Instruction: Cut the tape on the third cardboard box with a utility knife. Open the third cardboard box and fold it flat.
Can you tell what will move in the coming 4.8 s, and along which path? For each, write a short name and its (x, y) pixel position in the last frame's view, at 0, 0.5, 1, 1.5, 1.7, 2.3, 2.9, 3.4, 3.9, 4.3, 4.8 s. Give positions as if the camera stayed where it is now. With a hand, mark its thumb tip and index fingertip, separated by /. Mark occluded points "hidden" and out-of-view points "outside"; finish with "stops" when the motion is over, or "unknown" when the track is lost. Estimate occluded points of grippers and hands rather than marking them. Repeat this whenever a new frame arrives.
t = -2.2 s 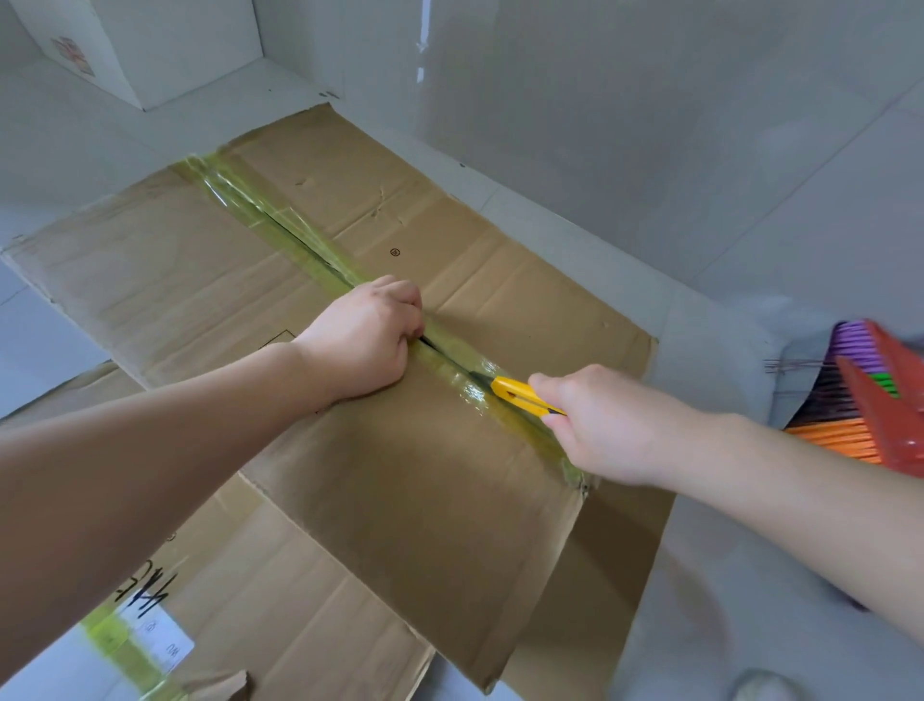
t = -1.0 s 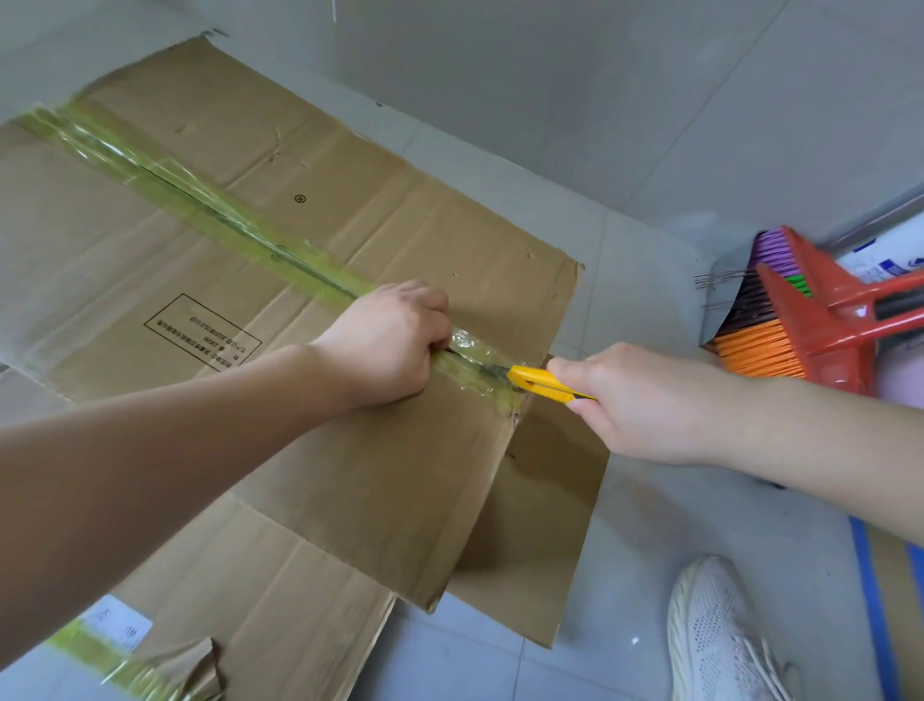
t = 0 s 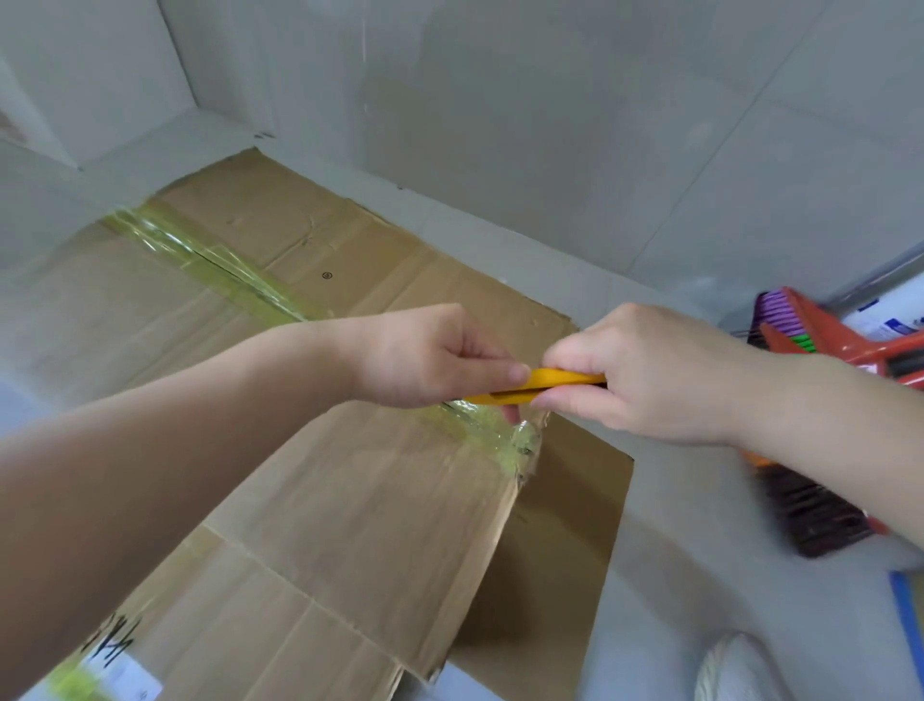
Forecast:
yellow utility knife: (546, 382) (487, 380) (532, 299) (609, 281) (597, 292) (603, 294) (610, 297) stops
large cardboard box with yellow tape: (310, 412) (310, 412) (310, 412) (364, 326) (374, 332) (351, 337) (322, 410) (340, 426) (338, 388) (356, 391) (359, 362)
left hand: (539, 371)/(525, 416) (485, 363)/(454, 417) (512, 277)/(515, 322) (587, 286)/(563, 286) (581, 278)/(562, 284) (573, 276)/(575, 279) (398, 355)/(374, 376) (389, 355)/(380, 365) (380, 286)/(346, 313) (390, 305)/(364, 331) (367, 297)/(333, 318)
right hand: (539, 394)/(564, 395) (530, 367)/(479, 353) (561, 316)/(534, 280) (606, 289)/(606, 284) (602, 303)/(598, 296) (580, 264)/(580, 259) (407, 331)/(394, 315) (419, 393)/(393, 344) (448, 332)/(391, 277) (470, 313)/(391, 290) (517, 192)/(450, 171)

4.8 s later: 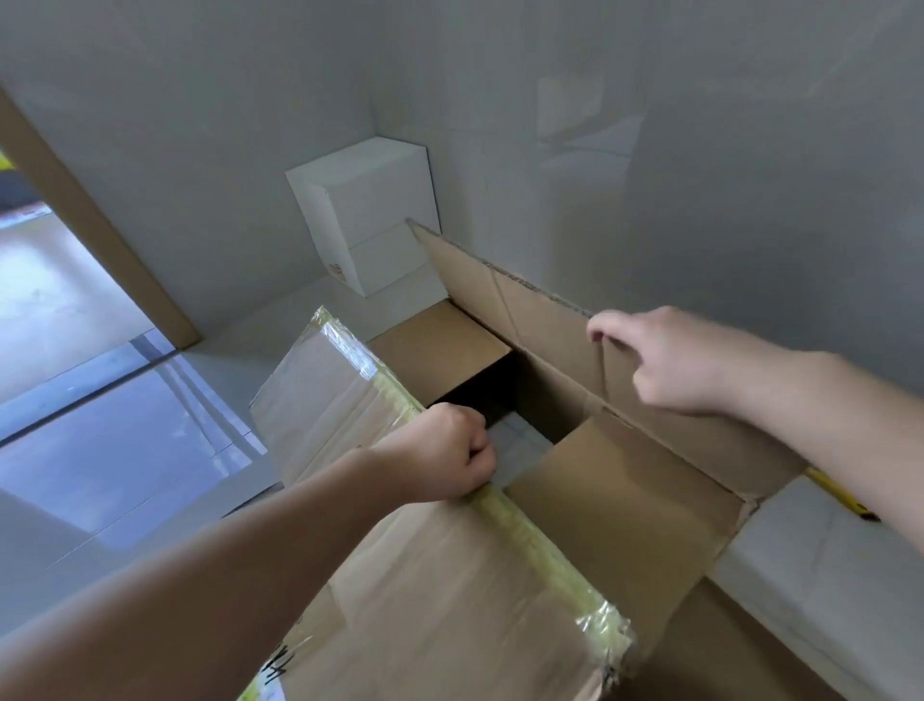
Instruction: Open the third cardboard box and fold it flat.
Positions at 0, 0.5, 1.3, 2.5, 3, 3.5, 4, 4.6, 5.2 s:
large cardboard box with yellow tape: (498, 484) (503, 461) (460, 463) (411, 523) (445, 526) (412, 474) (398, 442) (397, 499) (446, 522)
left hand: (489, 443)/(454, 458) (472, 425)/(437, 445) (442, 378)/(397, 399) (428, 444)/(425, 448) (391, 489)/(390, 444) (323, 386)/(326, 338) (297, 373)/(286, 333) (372, 499)/(404, 465) outside/(427, 697)
right hand: (652, 364)/(585, 339) (669, 356)/(640, 305) (511, 433)/(525, 383) (501, 554)/(517, 523) (545, 661)/(545, 547) (394, 433)/(418, 396) (326, 381)/(348, 357) (464, 413)/(483, 383) (612, 469)/(623, 428)

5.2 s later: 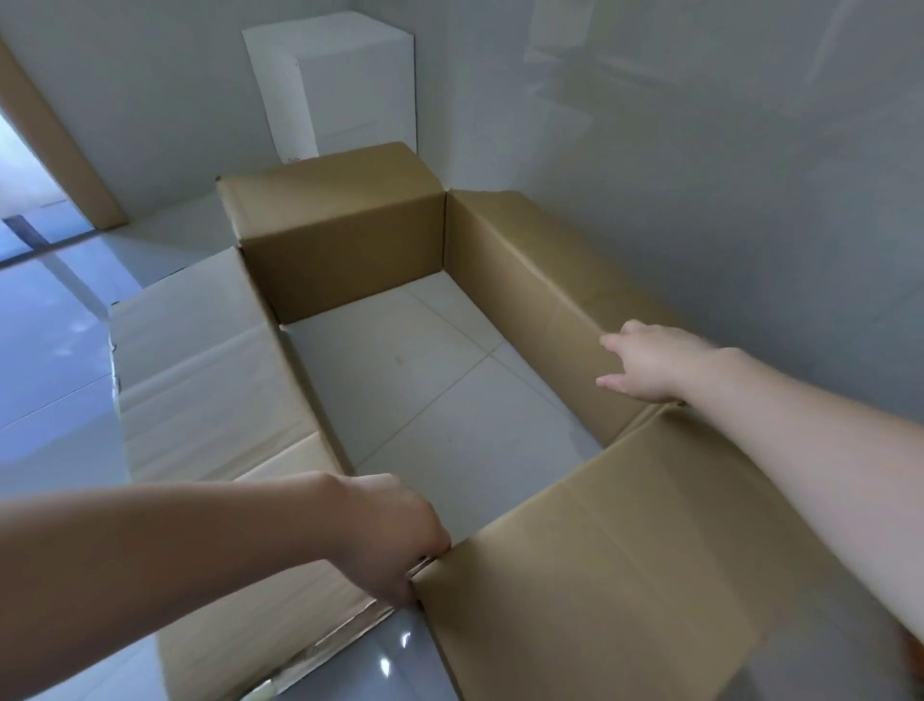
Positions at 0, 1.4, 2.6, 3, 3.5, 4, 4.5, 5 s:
large cardboard box with yellow tape: (440, 412) (471, 327) (479, 302) (463, 312) (449, 310) (492, 328) (480, 350) (490, 341)
left hand: (415, 590)/(420, 556) (466, 418)/(512, 385) (518, 234)/(500, 211) (402, 385)/(423, 299) (410, 272)/(422, 178) (498, 278)/(472, 256) (415, 287)/(421, 275) (437, 254)/(410, 260)
right hand: (594, 376)/(604, 343) (686, 313)/(711, 325) (591, 279)/(600, 250) (594, 240)/(596, 232) (615, 276)/(600, 275) (486, 261)/(533, 266) (507, 334)/(550, 308) (494, 303)/(535, 305)

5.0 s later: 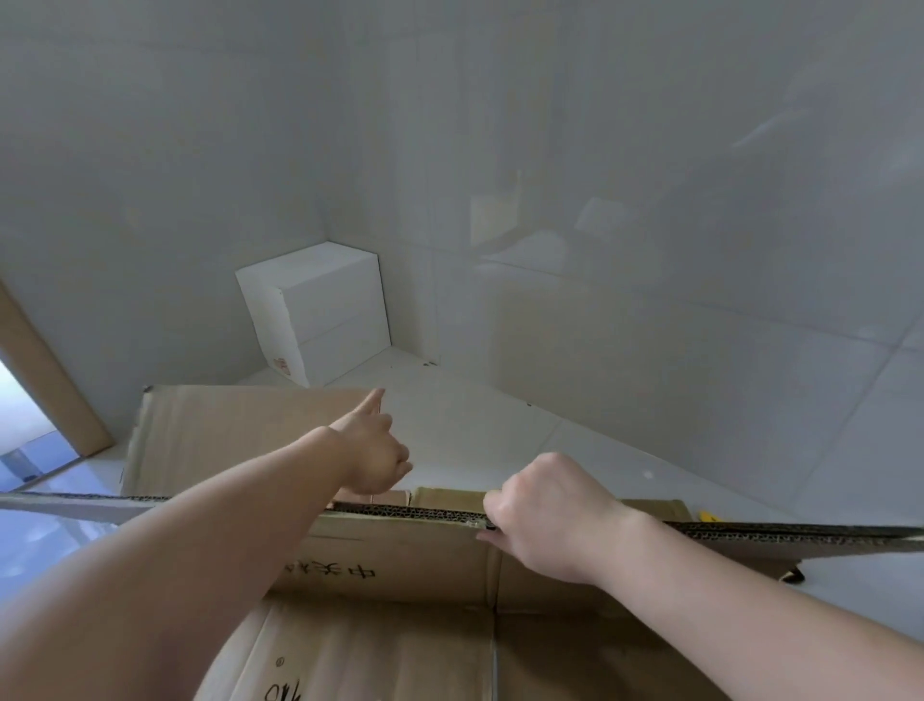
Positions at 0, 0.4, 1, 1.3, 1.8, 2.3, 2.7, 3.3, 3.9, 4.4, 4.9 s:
large cardboard box with yellow tape: (469, 564) (471, 560) (495, 382) (430, 421) (451, 558) outside stops
smaller SF cardboard box with white labels: hidden hidden hidden hidden hidden outside outside hidden outside (439, 221) (381, 472)
left hand: (411, 461)/(386, 466) (399, 472)/(393, 465) (337, 271)/(367, 265) (289, 404)/(318, 392) (195, 602)/(258, 587) (158, 685)/(196, 645) (14, 699)/(53, 669) unknown
right hand: (466, 524)/(506, 517) (464, 481)/(501, 470) (551, 306)/(552, 311) (456, 442)/(459, 444) (347, 692)/outside outside (256, 692)/(269, 676) outside (126, 629)/(153, 578) (492, 273)/(546, 160) (352, 519)/(384, 438)

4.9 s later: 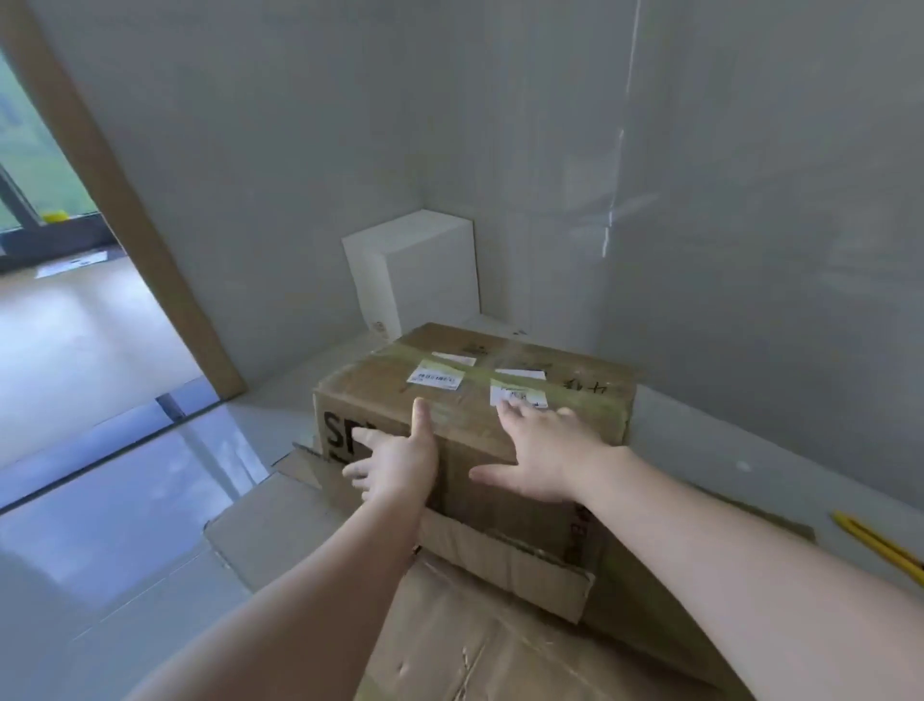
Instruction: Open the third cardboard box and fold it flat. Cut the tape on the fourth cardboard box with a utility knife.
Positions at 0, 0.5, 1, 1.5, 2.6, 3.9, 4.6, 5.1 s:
yellow utility knife: (881, 546) (881, 546) (895, 551) (909, 554) (761, 387) (658, 448) (658, 458) (660, 459)
smaller SF cardboard box with white labels: (476, 434) (459, 449) (429, 457) stops
left hand: (418, 398)/(354, 445) (538, 447)/(526, 426) (701, 456)/(680, 422) (820, 506)/(797, 466) (761, 366)/(777, 387) (547, 409)/(532, 388) stops
right hand: (471, 471)/(496, 398) (547, 542)/(541, 481) (813, 531)/(816, 495) outside (795, 416)/(773, 403) (669, 440)/(656, 438) (670, 447)/(654, 444) (671, 447)/(654, 447)

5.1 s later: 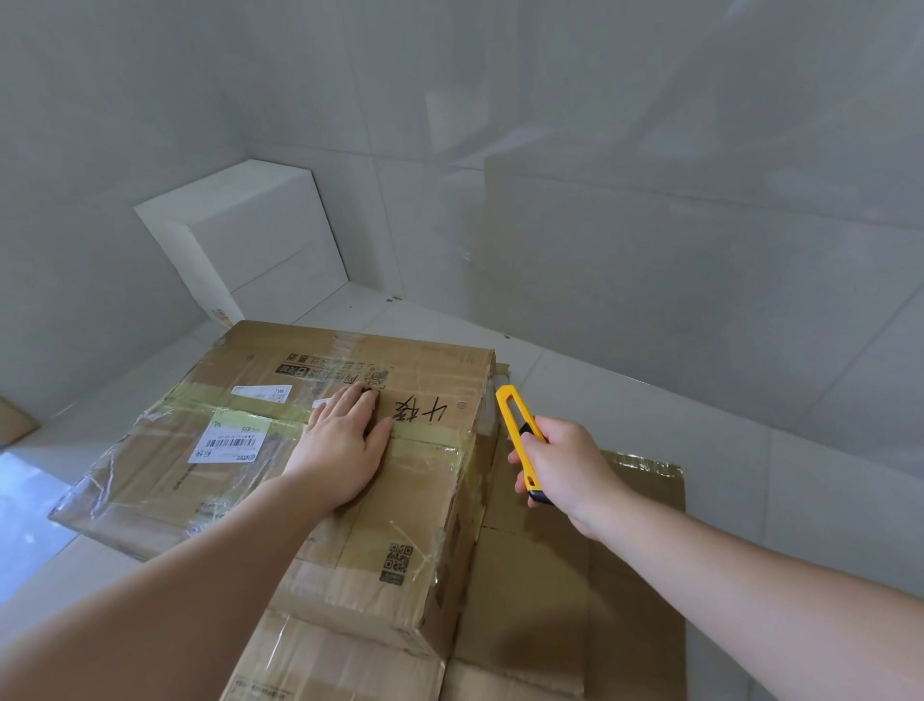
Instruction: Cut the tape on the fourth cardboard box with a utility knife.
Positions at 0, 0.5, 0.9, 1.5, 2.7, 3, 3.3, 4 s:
yellow utility knife: (524, 442) (524, 474) (521, 487) (519, 519) (522, 610) (562, 548) (551, 538) (526, 480)
smaller SF cardboard box with white labels: (300, 463) (300, 463) (300, 463) (300, 463) (300, 463) (300, 463) (300, 463) (317, 439)
left hand: (388, 412)/(374, 381) (389, 414)/(374, 383) (395, 414)/(381, 381) (420, 420)/(401, 383) (427, 418)/(410, 392) (461, 474)/(420, 475) (447, 484)/(427, 502) (456, 422)/(424, 425)
right hand: (528, 435)/(512, 436) (526, 462)/(507, 453) (521, 476)/(501, 475) (513, 509)/(504, 515) (513, 594)/(506, 621) (563, 545)/(548, 522) (552, 533)/(541, 513) (529, 491)/(509, 438)

